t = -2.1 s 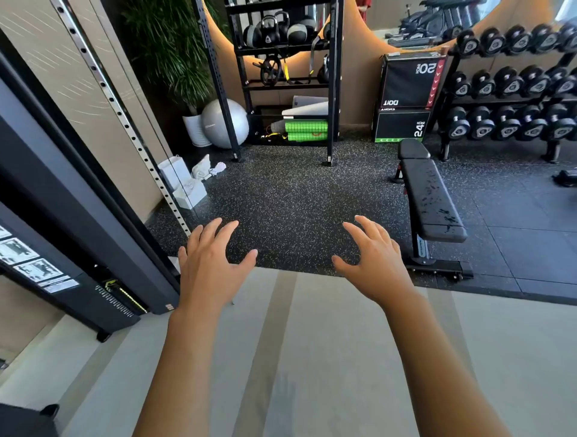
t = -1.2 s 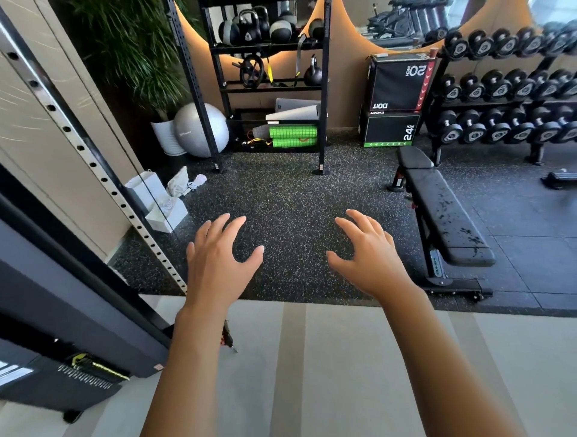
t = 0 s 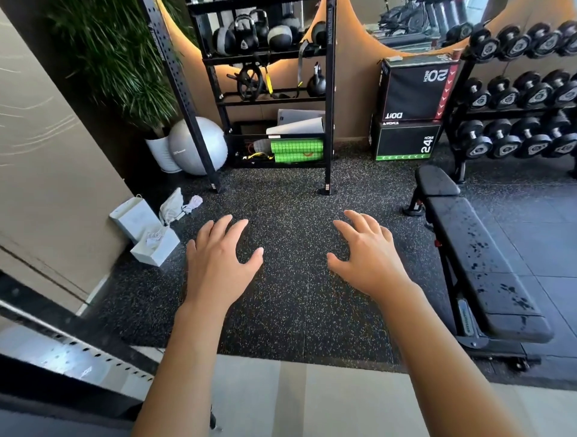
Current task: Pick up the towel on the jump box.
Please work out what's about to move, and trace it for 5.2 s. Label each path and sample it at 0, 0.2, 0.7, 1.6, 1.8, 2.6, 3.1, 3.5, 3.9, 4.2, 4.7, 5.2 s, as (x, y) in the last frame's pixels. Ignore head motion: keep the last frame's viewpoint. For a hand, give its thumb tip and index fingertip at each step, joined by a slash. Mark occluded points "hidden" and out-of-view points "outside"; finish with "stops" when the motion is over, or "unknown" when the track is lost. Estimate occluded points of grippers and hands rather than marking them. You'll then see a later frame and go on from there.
left hand: (260, 248)/(244, 220) (271, 224)/(257, 201) (273, 167)/(265, 151) (285, 127)/(280, 117) (300, 116)/(295, 107) (338, 90)/(334, 82) (331, 73)/(329, 67) (345, 70)/(343, 65) (373, 62)/(370, 58) (383, 57)/(381, 53) (382, 51)/(381, 47) (379, 46)/(378, 42)
right hand: (328, 254)/(337, 221) (329, 234)/(337, 205) (314, 181)/(324, 162) (316, 136)/(326, 124) (330, 126)/(339, 116) (364, 98)/(371, 91) (352, 80)/(360, 75) (364, 76)/(372, 71) (390, 69)/(398, 65) (400, 64)/(408, 59) (397, 58)/(406, 55) (392, 51)/(399, 48)

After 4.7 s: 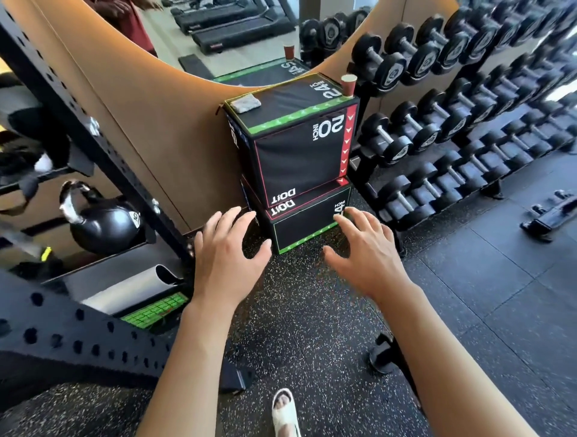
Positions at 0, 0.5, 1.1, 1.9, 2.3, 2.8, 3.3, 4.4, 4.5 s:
small light gray towel: (245, 104) (245, 104) (245, 104) (245, 104) (245, 104) (245, 104) (244, 102) (266, 116) (266, 117)
left hand: (266, 239)/(251, 213) (231, 179)/(221, 160) (252, 113)/(241, 100) (246, 85)/(238, 76) (235, 91)/(230, 83) (241, 106)/(236, 101) (245, 114)/(242, 110) (256, 113)/(256, 108) (256, 114)/(256, 109)
right hand: (326, 247)/(338, 215) (280, 186)/(292, 164) (291, 123)/(296, 108) (274, 91)/(277, 84) (252, 89)/(255, 81) (240, 98)/(239, 93) (241, 108)/(239, 105) (266, 118)/(263, 115) (266, 118)/(264, 117)

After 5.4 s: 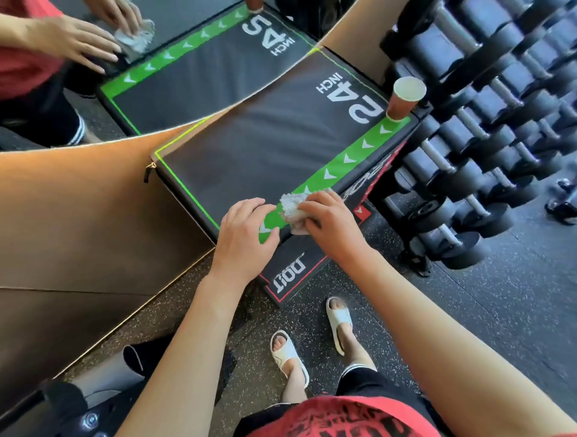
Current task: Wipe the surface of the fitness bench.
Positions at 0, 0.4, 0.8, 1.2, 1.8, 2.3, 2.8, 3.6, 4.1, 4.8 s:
small light gray towel: (298, 210) (387, 241) (525, 305) outside outside outside outside outside outside outside
left hand: (273, 230)/(270, 209) (362, 252)/(364, 230) (507, 312)/(511, 287) outside outside outside outside outside outside outside
right hand: (313, 222)/(302, 212) (400, 258)/(397, 245) (544, 330)/(544, 314) outside outside outside outside outside outside outside

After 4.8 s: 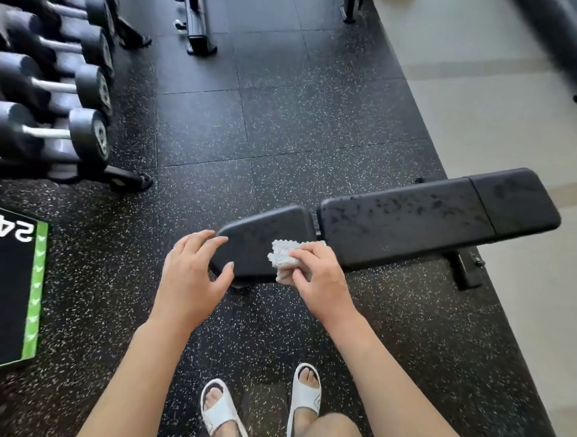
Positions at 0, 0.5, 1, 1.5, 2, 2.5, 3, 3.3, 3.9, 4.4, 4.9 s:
small light gray towel: (288, 259) (267, 247) (230, 257) (218, 243) (230, 240) (245, 260) (228, 272) (240, 247) (232, 243) (237, 273) (239, 264)
left hand: (229, 264)/(222, 241) (234, 265)/(227, 246) (216, 272)/(214, 255) (212, 270)/(206, 252) (207, 264)/(208, 255) (212, 266)/(211, 260) (203, 263)/(204, 256) (214, 265)/(213, 258) stops
right hand: (299, 271)/(293, 257) (274, 255)/(270, 245) (233, 264)/(230, 254) (219, 248)/(218, 241) (232, 242)/(230, 236) (249, 265)/(245, 257) (232, 279)/(228, 271) (240, 251)/(241, 242) (228, 250)/(230, 239) (235, 281)/(234, 272) (235, 269)/(234, 262)

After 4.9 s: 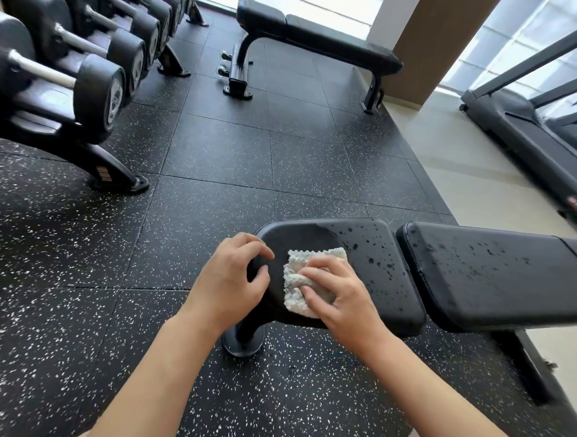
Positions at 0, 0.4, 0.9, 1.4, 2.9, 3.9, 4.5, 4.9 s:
small light gray towel: (308, 278) (299, 242) (318, 234) (334, 272) (370, 239) (339, 241) (290, 228) (288, 297)
left hand: (265, 268)/(273, 260) (266, 266)/(273, 258) (257, 273)/(260, 260) (259, 278)/(267, 265) (320, 272)/(320, 274) (317, 279)/(318, 277) (253, 262)/(260, 256) (244, 266)/(250, 259)
right hand: (301, 286)/(298, 275) (293, 247)/(292, 236) (315, 233)/(313, 226) (333, 279)/(326, 267) (370, 240)/(366, 231) (337, 242)/(332, 235) (287, 224)/(283, 216) (284, 303)/(276, 294)

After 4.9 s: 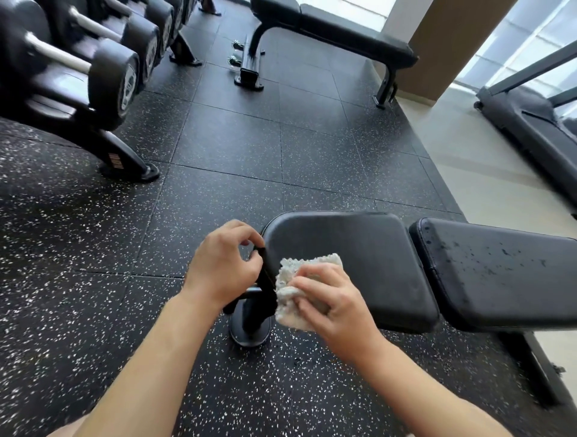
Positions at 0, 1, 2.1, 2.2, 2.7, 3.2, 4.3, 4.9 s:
small light gray towel: (302, 288) (379, 243) (417, 274) (428, 301) (383, 218) (300, 216) (305, 240) (397, 285)
left hand: (258, 256)/(264, 249) (336, 273)/(347, 266) (383, 296)/(388, 289) (384, 297)/(388, 289) (382, 300)/(386, 291) (266, 253)/(271, 237) (265, 232)/(275, 222) (349, 251)/(360, 249)
right hand: (298, 293)/(289, 284) (379, 244)/(377, 236) (420, 276)/(416, 265) (431, 304)/(427, 292) (387, 214)/(381, 212) (301, 212)/(294, 209) (301, 247)/(296, 236) (396, 291)/(389, 277)

